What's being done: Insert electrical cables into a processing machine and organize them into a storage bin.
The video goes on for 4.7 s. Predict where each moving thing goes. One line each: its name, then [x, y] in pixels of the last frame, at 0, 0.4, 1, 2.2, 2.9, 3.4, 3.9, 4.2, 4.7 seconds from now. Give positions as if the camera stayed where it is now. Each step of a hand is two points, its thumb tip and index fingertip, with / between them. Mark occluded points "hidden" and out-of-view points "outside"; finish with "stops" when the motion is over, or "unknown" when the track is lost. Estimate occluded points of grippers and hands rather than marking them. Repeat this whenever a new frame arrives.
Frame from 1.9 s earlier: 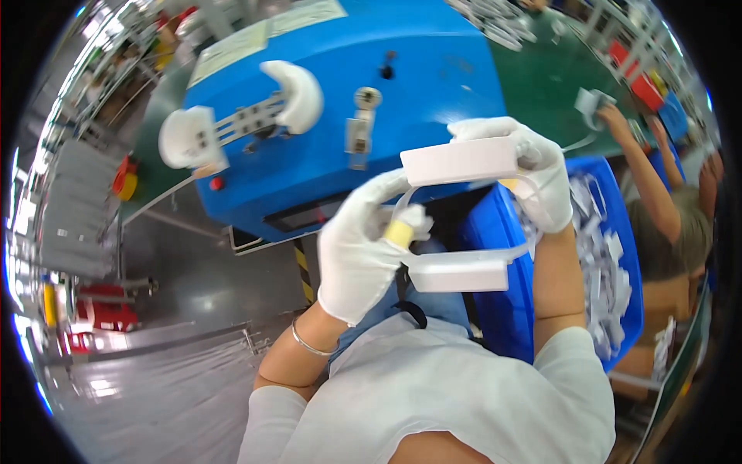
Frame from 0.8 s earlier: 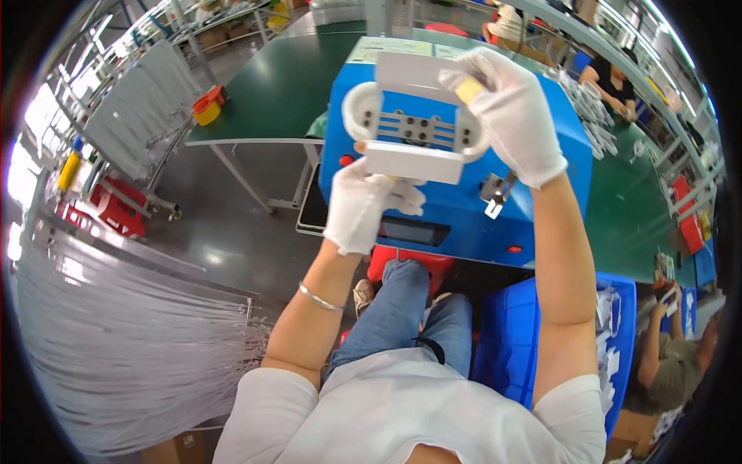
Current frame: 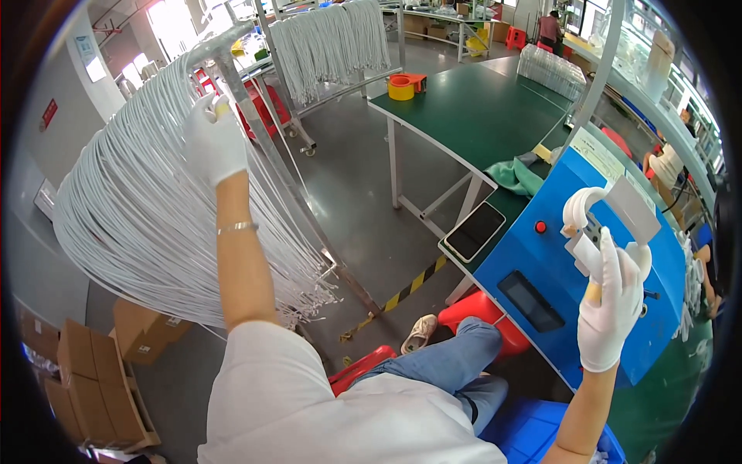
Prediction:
white cable: hidden hidden [510, 354] [553, 419] [505, 413] [529, 398] [567, 390] [551, 411] [569, 410]
left hand: [228, 102]/[202, 108] [221, 108]/[226, 109] [536, 395]/[566, 359] [462, 344]/[478, 321] [563, 208]/[559, 212] [567, 211]/[560, 209] [559, 232]/[551, 198] [329, 353]/[333, 344] [356, 353]/[342, 356]
right hand: [602, 272]/[603, 237] [581, 300]/[601, 271] [621, 401]/[606, 371] [665, 401]/[672, 379] [627, 389]/[614, 399] [654, 388]/[646, 392] [679, 339]/[673, 341] [685, 347]/[675, 356] [684, 342]/[675, 349]

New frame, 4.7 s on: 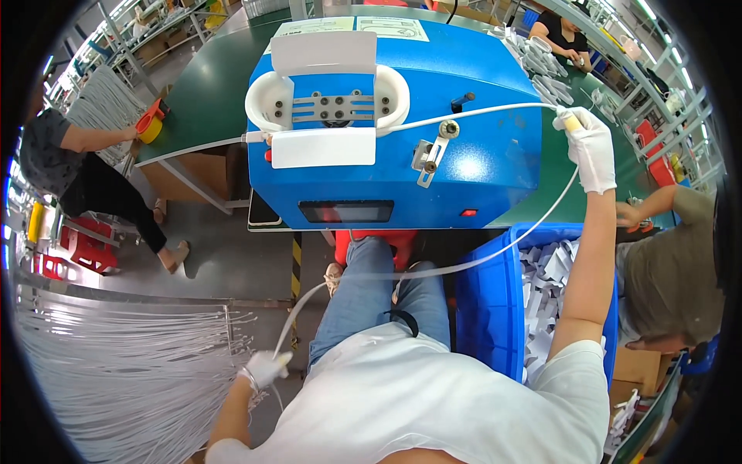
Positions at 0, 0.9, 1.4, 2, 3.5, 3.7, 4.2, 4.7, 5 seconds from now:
white cable: [487, 258] [507, 134] [472, 127] [434, 117] [319, 73] [325, 73] [320, 69] stops
left hand: [290, 360]/[287, 370] [398, 319]/[394, 341] [409, 326]/[413, 328] [413, 314]/[432, 283] [239, 79]/[262, 69] [283, 64]/[288, 42] [296, 55]/[298, 28] [302, 73]/[304, 57] [297, 75]/[297, 62]
right hand: [563, 107]/[558, 121] [550, 151]/[553, 167] [509, 153]/[514, 175] [487, 133]/[485, 162] [382, 75]/[357, 57] [373, 77]/[359, 58] [335, 61]/[334, 60] [347, 63]/[333, 55] [315, 56]/[334, 60]

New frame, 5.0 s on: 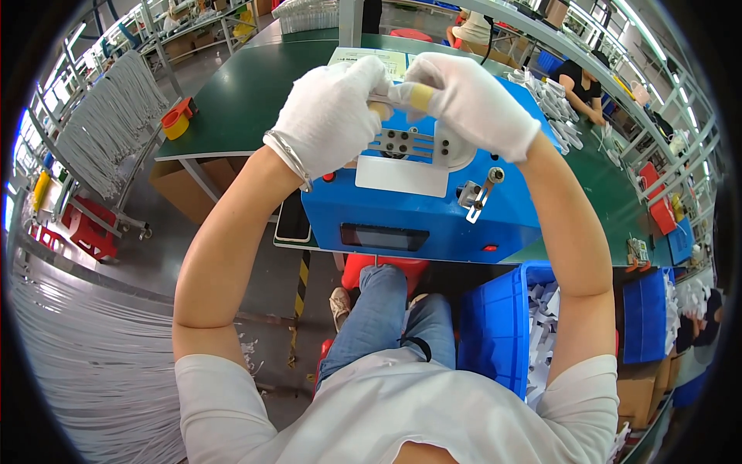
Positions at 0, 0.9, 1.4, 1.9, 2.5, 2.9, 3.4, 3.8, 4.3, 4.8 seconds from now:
white paper cable sleeve: [400, 139] [395, 145] [587, 108] [576, 226] stops
white cable: [392, 99] [393, 128] [589, 120] [575, 226] stops
left hand: [376, 106]/[378, 94] [362, 178]/[383, 180] [235, 159]/[252, 152] [269, 151]/[260, 147] [311, 318]/[307, 304] [370, 321]/[370, 304] [367, 320]/[369, 304] stops
right hand: [400, 94]/[413, 100] [427, 132]/[412, 111] [611, 143]/[603, 137] [591, 268]/[582, 264] [580, 306]/[572, 302] [562, 381]/[560, 391] [537, 314]/[548, 302] [573, 407]/[567, 412] [577, 330]/[569, 329] [597, 360]/[607, 356]

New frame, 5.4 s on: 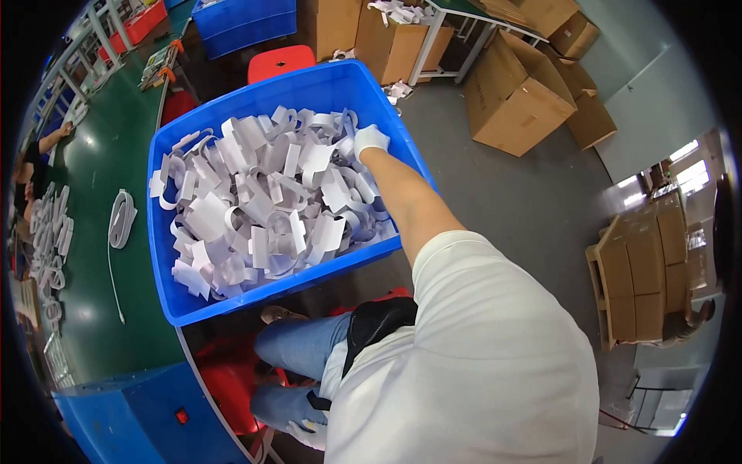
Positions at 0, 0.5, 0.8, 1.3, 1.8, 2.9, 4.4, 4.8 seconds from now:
white paper cable sleeve: hidden [301, 166] [235, 344] outside hidden hidden hidden hidden
left hand: [303, 419]/[291, 421] [297, 406]/[284, 409] [286, 424]/[280, 419] outside unknown
right hand: [361, 139]/[362, 137] [293, 133]/[287, 124] [222, 329]/[217, 324] outside unknown

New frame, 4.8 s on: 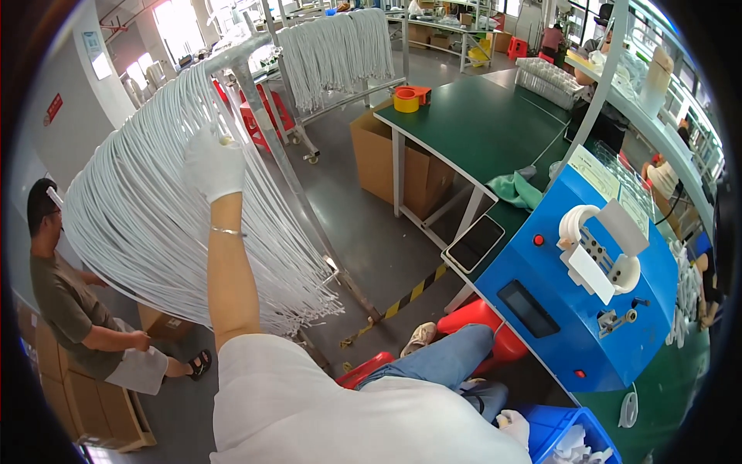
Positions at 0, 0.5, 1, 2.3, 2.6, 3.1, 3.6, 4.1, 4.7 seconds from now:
white cable: hidden [226, 145] [263, 175] [479, 367] [534, 370] [545, 360] [552, 359] [538, 409] [566, 432]
left hand: [222, 137]/[209, 127] [232, 136]/[221, 142] [284, 166]/[296, 177] [383, 249]/[390, 276] [560, 333]/[552, 336] [550, 226]/[550, 227] [557, 227]/[553, 225] [541, 235]/[540, 208] [469, 353]/[472, 353]
right hand: [498, 418]/[502, 414] [500, 400]/[506, 392] [503, 392]/[510, 378] [600, 418]/[594, 403] [563, 377]/[564, 367] [605, 394]/[603, 395] [616, 391]/[615, 393] [673, 350]/[669, 352] [680, 363]/[677, 363]

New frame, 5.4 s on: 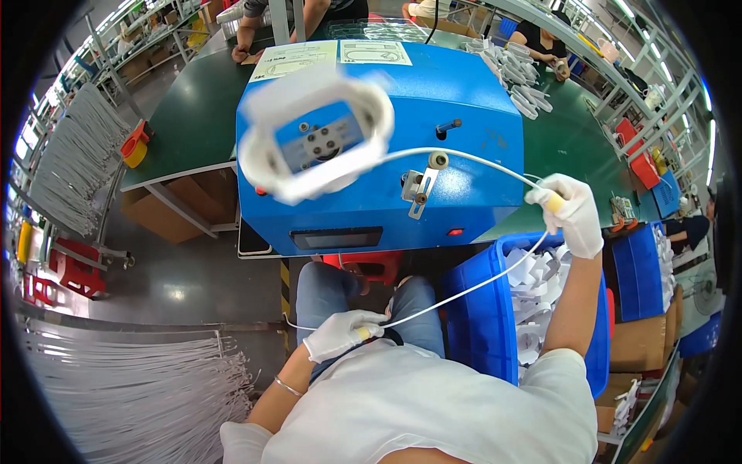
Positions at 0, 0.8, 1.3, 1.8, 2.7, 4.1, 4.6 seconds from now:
white paper cable sleeve: [315, 133] [315, 133] [315, 133] [315, 133] [316, 142] [316, 144] [299, 156]
white cable: [504, 171] [449, 157] [388, 153] [317, 123] [310, 110] [310, 122] [286, 133]
left hand: [376, 334]/[383, 322] [391, 330]/[399, 319] [284, 201]/[296, 179] [266, 86]/[283, 77] [279, 97]/[289, 68] [241, 163]/[241, 131] [278, 210]/[296, 184]
right hand: [538, 184]/[536, 195] [503, 197]/[501, 218] [487, 124]/[483, 119] [363, 37]/[344, 16] [326, 77]/[324, 83] [323, 102]/[316, 101] [324, 123]/[317, 123]

